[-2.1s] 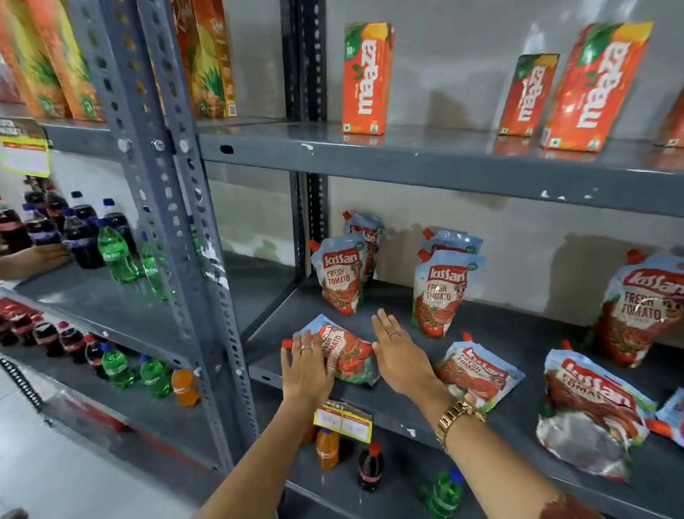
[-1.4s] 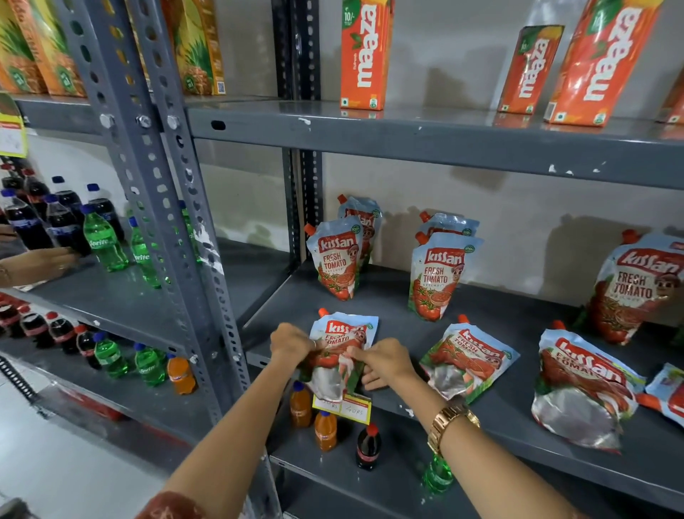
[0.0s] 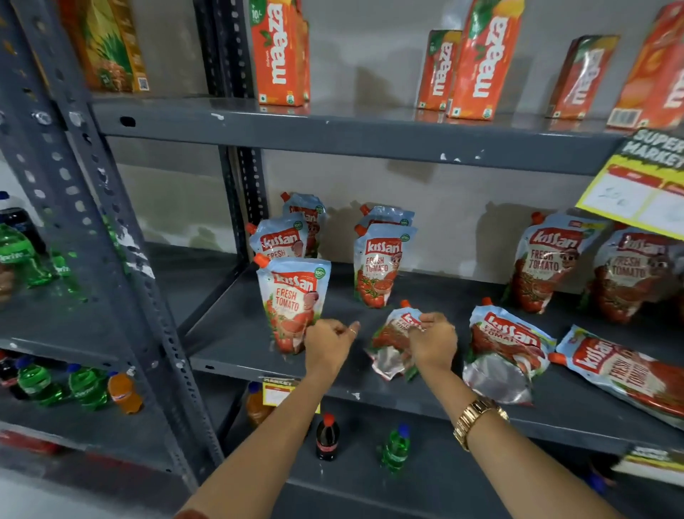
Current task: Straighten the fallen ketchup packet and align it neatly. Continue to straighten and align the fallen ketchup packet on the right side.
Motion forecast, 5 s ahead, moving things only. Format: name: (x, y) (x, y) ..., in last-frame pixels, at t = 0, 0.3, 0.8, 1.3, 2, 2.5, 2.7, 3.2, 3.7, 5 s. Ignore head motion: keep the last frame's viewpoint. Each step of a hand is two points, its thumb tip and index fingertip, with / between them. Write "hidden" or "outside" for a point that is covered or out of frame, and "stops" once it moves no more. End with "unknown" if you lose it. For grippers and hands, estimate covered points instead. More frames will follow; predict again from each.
small Kissan ketchup pouch: (398, 340) (412, 341) (405, 353) (398, 319) stops
large Kissan ketchup pouch: (507, 351) (507, 351) (507, 351) (507, 351) (505, 354) (504, 357) (499, 361) (518, 319) (526, 325) (526, 325)
large Kissan ketchup pouch: (625, 372) (625, 372) (625, 372) (625, 372) (625, 372) (625, 372) (625, 372) (625, 372) (625, 372) (653, 395)
left hand: (361, 322)/(349, 348) (391, 336)/(380, 351) (395, 365)/(392, 357) (375, 341)/(371, 327) (466, 345)/(458, 342) (487, 350)/(476, 358) (491, 358)/(480, 362) (484, 336)/(481, 315) (489, 332)/(478, 335) (630, 381)/(605, 385)
right hand: (416, 329)/(424, 324) (415, 342)/(420, 342) (420, 353)/(422, 354) (417, 340)/(422, 326) (536, 361)/(543, 357) (518, 357)/(517, 372) (515, 354)/(512, 364) (533, 342)/(532, 324) (590, 347)/(588, 340) outside/(683, 395)

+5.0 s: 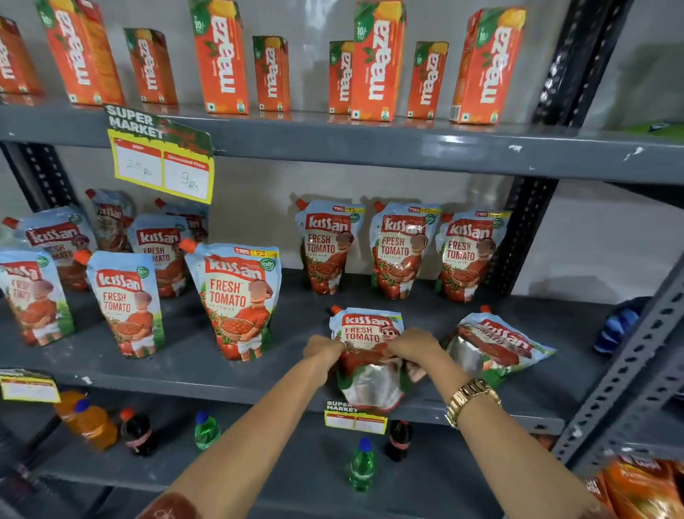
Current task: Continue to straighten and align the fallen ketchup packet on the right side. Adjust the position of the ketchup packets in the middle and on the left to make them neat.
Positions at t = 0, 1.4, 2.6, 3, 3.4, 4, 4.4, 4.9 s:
large Kissan ketchup pouch: (368, 355) (378, 304) (378, 304) (378, 304) (378, 304) (378, 304) (378, 304) (372, 308)
large Kissan ketchup pouch: (495, 347) (481, 350) (483, 366) (509, 325) stops
left hand: (350, 345)/(340, 351) (395, 312)/(389, 313) (484, 389)/(487, 372) (488, 345)/(489, 321) (489, 364)/(473, 333) (461, 357)/(450, 339) (375, 328)/(362, 335) (363, 343)/(346, 330)
right hand: (385, 349)/(393, 353) (503, 330)/(501, 319) (502, 355)/(501, 346) (535, 312)/(546, 304) (531, 344)/(518, 348) (529, 355)/(530, 352) (461, 344)/(461, 338) (382, 339)/(388, 339)

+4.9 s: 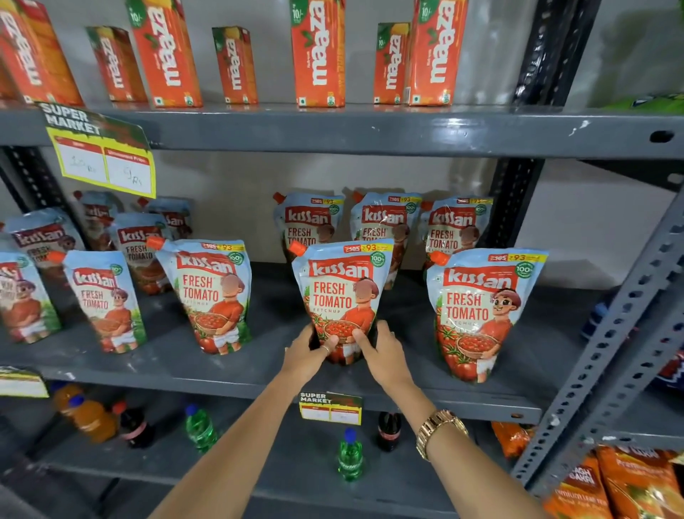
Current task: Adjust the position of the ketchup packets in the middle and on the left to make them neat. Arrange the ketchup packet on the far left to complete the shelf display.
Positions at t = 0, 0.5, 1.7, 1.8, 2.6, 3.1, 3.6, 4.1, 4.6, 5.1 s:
large Kissan ketchup pouch: (208, 294) (208, 294) (208, 294) (211, 294) (282, 305) (278, 301) (291, 309) stops
large Kissan ketchup pouch: (342, 300) (373, 306) (394, 312) stops
left hand: (338, 334)/(323, 322) (361, 342)/(345, 329) (201, 318)/(184, 306) (200, 323)/(191, 305) (253, 332)/(250, 328) (210, 319)/(209, 314) (121, 304)/(107, 318) (106, 313)/(92, 306) (92, 314)/(85, 308) (89, 319)/(86, 309)
right hand: (355, 330)/(364, 330) (383, 342)/(392, 341) (234, 323)/(255, 304) (215, 321)/(244, 308) (278, 332)/(292, 340) (251, 330)/(263, 326) (183, 336)/(190, 325) (114, 325)/(127, 320) (107, 328)/(112, 323) (111, 325)/(126, 309)

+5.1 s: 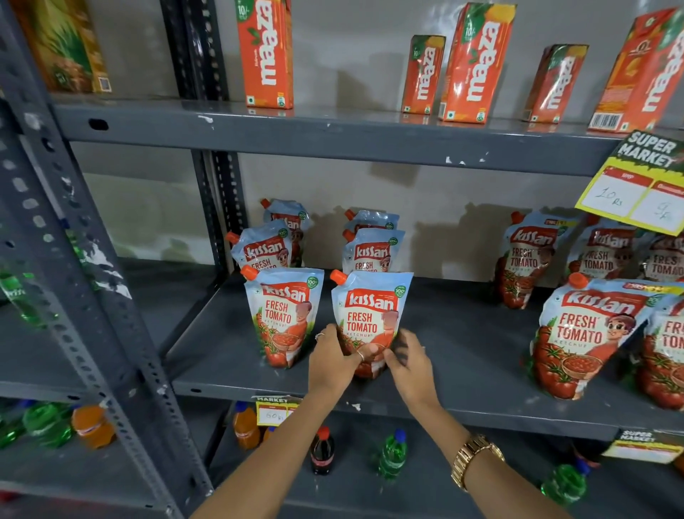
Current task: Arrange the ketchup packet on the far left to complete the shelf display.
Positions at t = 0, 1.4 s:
small Kissan ketchup pouch: (283, 315) (248, 311)
left hand: (370, 345)/(343, 332) (257, 329)/(222, 309)
right hand: (386, 352)/(391, 333) (270, 350)/(278, 329)

